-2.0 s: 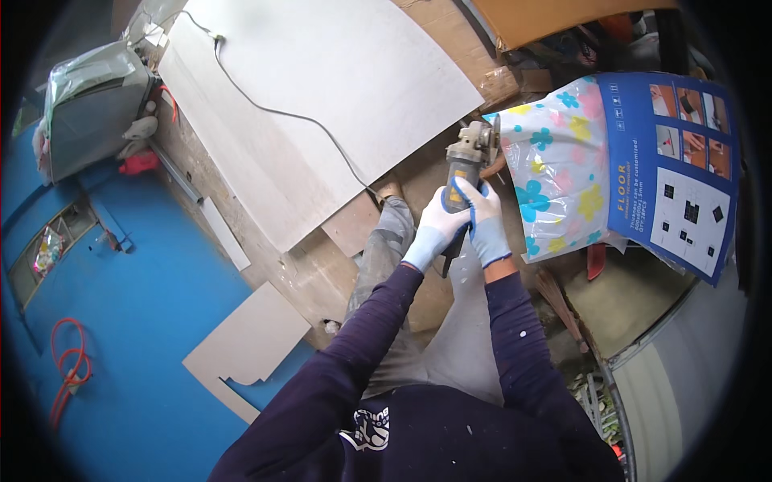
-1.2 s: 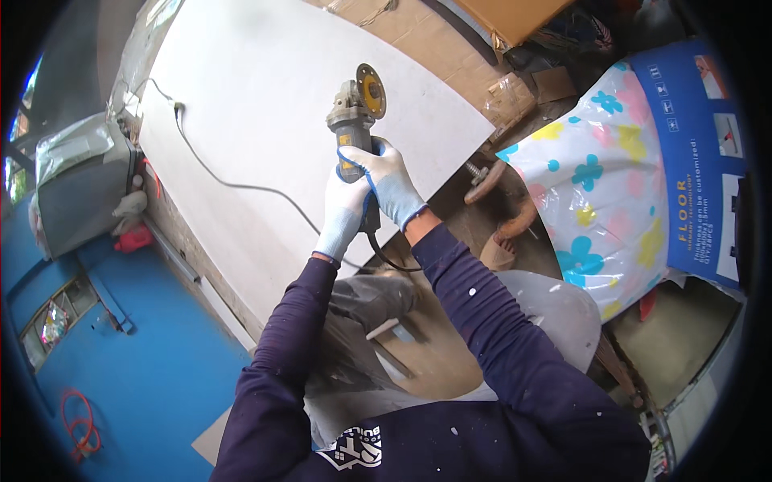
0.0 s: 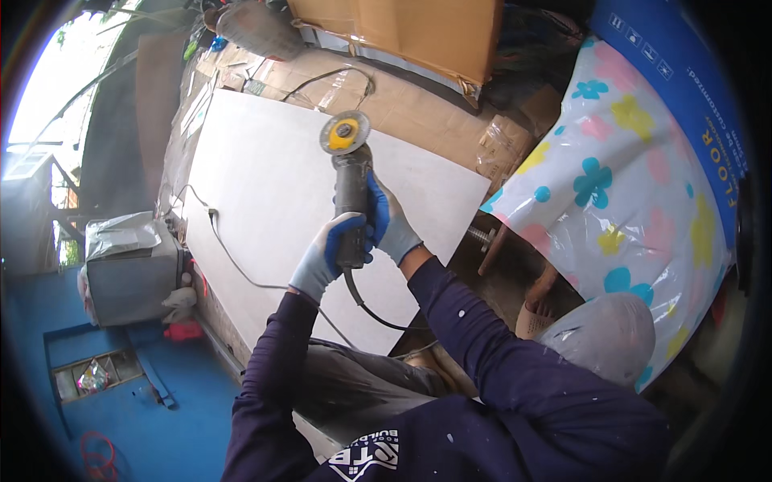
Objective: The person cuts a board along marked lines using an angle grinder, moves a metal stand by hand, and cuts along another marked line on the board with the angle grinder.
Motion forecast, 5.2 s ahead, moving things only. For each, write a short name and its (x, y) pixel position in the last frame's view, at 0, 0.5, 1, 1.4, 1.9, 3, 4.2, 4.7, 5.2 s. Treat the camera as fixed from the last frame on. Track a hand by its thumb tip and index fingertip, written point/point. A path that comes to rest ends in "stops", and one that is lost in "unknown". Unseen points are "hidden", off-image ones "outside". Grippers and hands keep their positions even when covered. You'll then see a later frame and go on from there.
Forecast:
corded angle grinder with yellow disc: (351, 177) (352, 180) (258, 132) (238, 150) (326, 172) (378, 168) (375, 167) (375, 163) (367, 172)
rusty metal dumbbell: (516, 265) (516, 265) (516, 265) (516, 265) (516, 265) (516, 265) (516, 265) (528, 264) (538, 272)
left hand: (355, 211)/(367, 220) (362, 215)/(369, 224) (276, 172)/(263, 166) (257, 177)/(237, 171) (327, 211)/(314, 197) (375, 205)/(364, 191) (376, 205)/(364, 191) (374, 202)/(362, 189) (367, 211)/(354, 196)
right hand: (373, 170)/(342, 177) (375, 172)/(343, 181) (307, 332)/(320, 324) (299, 207)/(304, 203) (358, 269)/(364, 274) (492, 181)/(508, 173) (489, 213)/(506, 201) (514, 263)/(524, 248) (529, 274)/(541, 261)

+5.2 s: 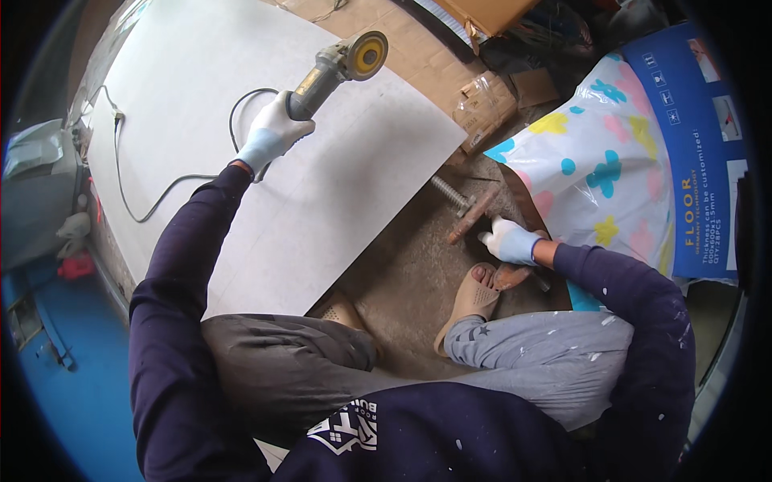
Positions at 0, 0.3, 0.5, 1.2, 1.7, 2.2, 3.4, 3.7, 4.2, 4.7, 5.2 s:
corded angle grinder with yellow disc: (324, 76) (324, 81) (330, 79) (323, 85) (278, 90) (254, 94) (295, 95) (305, 104) (317, 106) (315, 104) (308, 109)
rusty metal dumbbell: (491, 239) (496, 251) (500, 253) (511, 255) (655, 222) (608, 372) hidden hidden hidden hidden hidden
left hand: (310, 123)/(297, 102) (310, 127)/(298, 105) (312, 126)/(300, 104) (311, 121)/(302, 102) (272, 123)/(263, 116) (246, 129)/(238, 119) (286, 141)/(274, 121) (291, 144)/(279, 128) (303, 145)/(292, 130) stops
right hand: (482, 238)/(493, 228) (485, 250)/(488, 231) (487, 254)/(490, 239) (496, 263)/(496, 261) (632, 258)/(636, 230) (610, 366)/(605, 370) (631, 328)/(633, 329) (637, 236)/(627, 238) (403, 169)/(408, 193) (398, 171)/(399, 173) (419, 172)/(416, 180)

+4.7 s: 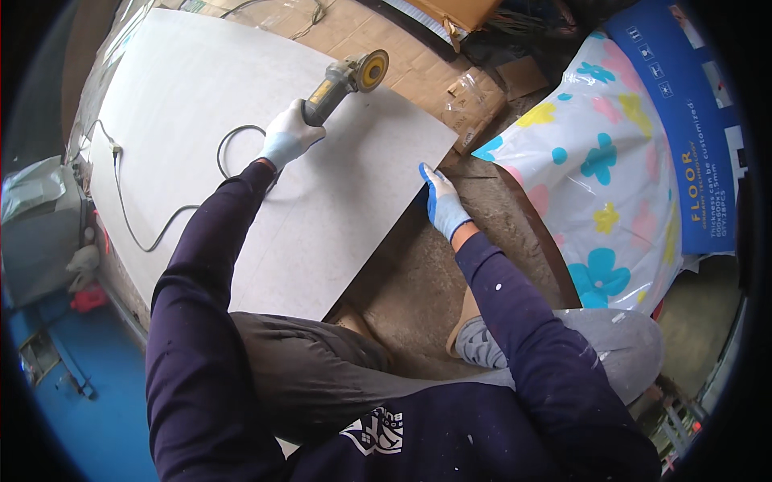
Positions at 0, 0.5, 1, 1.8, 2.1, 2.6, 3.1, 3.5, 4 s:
left hand: (323, 130)/(309, 114) (319, 131)/(307, 113) (340, 134)/(317, 120) (341, 116)/(326, 104) (338, 119)/(320, 109) stops
right hand: (423, 164)/(422, 164) (446, 167)/(441, 174) (325, 107)/(322, 114) (325, 111)/(324, 111) (440, 141)/(444, 149) (424, 156)/(429, 159) stops

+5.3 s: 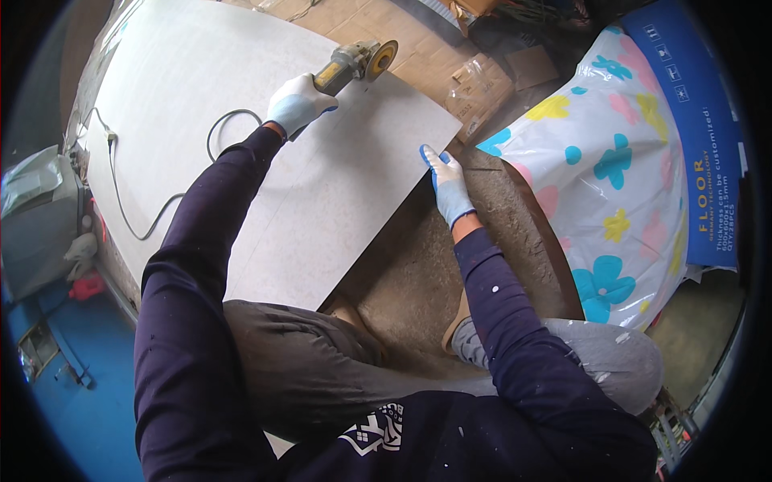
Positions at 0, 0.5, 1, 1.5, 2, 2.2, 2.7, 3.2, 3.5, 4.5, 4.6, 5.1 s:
corded angle grinder with yellow disc: (340, 72) (337, 75) (335, 80) (332, 84) (332, 87) (330, 88) (329, 91) (325, 96) (324, 98) (317, 105) (318, 104) (313, 109)
left hand: (335, 102)/(316, 93) (332, 106)/(312, 96) (332, 109)/(311, 99) (330, 114)/(308, 103) (328, 117)/(308, 107) (328, 119)/(307, 108) (328, 123)/(307, 110) (323, 128)/(302, 115) (321, 131)/(300, 119) (314, 139)/(295, 126) (314, 139)/(295, 127) (311, 144)/(292, 131)

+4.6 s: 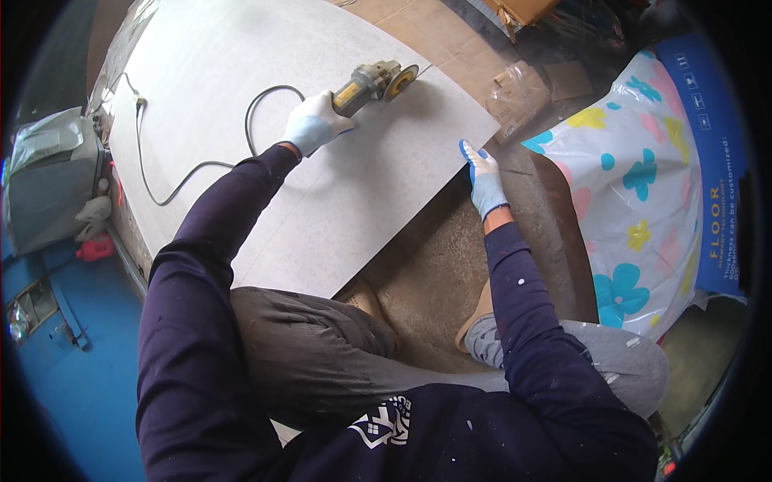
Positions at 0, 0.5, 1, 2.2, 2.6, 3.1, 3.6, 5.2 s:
corded angle grinder with yellow disc: (361, 89) (355, 93) (353, 95) (348, 101) (343, 106) (341, 109) (336, 114) (318, 133)
left hand: (353, 122)/(334, 109) (350, 126)/(331, 112) (345, 129)/(328, 115) (339, 136)/(321, 122) (333, 140)/(319, 126) (330, 143)/(316, 128) (324, 149)/(311, 134) (311, 165)/(301, 145)

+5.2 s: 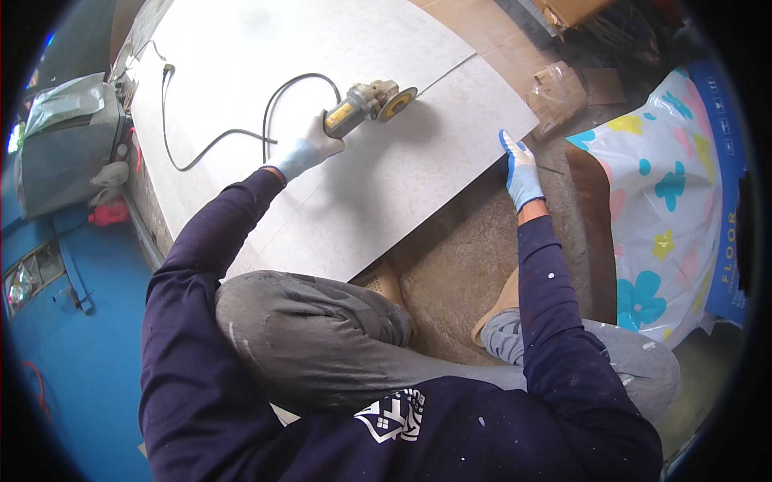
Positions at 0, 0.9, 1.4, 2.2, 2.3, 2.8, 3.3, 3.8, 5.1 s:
corded angle grinder with yellow disc: (353, 110) (345, 121) (338, 127) (328, 137) (325, 139) (320, 145) (314, 151) (307, 158) (297, 172)
left hand: (344, 141)/(334, 121) (335, 154)/(326, 136) (327, 160)/(318, 142) (318, 170)/(311, 151) (316, 171)/(308, 153) (311, 176)/(303, 156) (307, 181)/(299, 162) (302, 187)/(295, 169) (287, 199)/(283, 181)
right hand: (501, 133)/(503, 134) (505, 132)/(504, 133) (507, 133)/(505, 132) (510, 131)/(509, 134) (510, 131)/(508, 133) (510, 133)/(511, 131) (511, 131)/(511, 128) (512, 131)/(512, 128) (524, 128)/(521, 124)

